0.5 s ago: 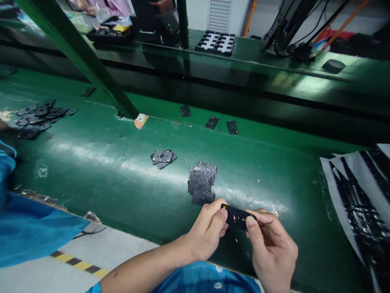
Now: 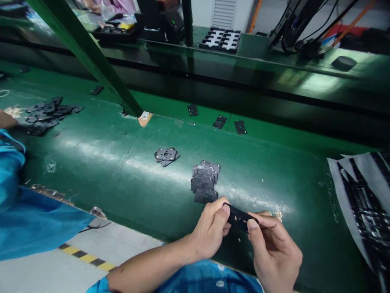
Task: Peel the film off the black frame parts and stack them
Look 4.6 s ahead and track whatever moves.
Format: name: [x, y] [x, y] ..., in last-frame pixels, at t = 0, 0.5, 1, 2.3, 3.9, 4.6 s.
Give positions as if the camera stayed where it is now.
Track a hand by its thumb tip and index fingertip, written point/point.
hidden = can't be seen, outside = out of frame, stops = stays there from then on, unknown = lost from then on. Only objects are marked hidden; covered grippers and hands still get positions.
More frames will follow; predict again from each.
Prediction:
black plastic frame part: [239, 218] [238, 217] [234, 219] [208, 198] [200, 192] [200, 192]
black plastic frame part: [193, 110] [193, 110] [193, 110] [193, 110] [224, 111] [200, 120]
black plastic frame part: [241, 127] [241, 127] [241, 127] [241, 127] [276, 131] [277, 161]
left hand: [231, 202]/[224, 220] [229, 204]/[221, 219] [225, 205]/[219, 222] [202, 201]/[202, 188] [221, 125]/[225, 115] [201, 123]/[201, 125]
right hand: [249, 221]/[247, 219] [246, 218]/[243, 213] [244, 217]/[239, 215] [216, 205]/[216, 194] [272, 126]/[276, 127] [270, 159]/[267, 151]

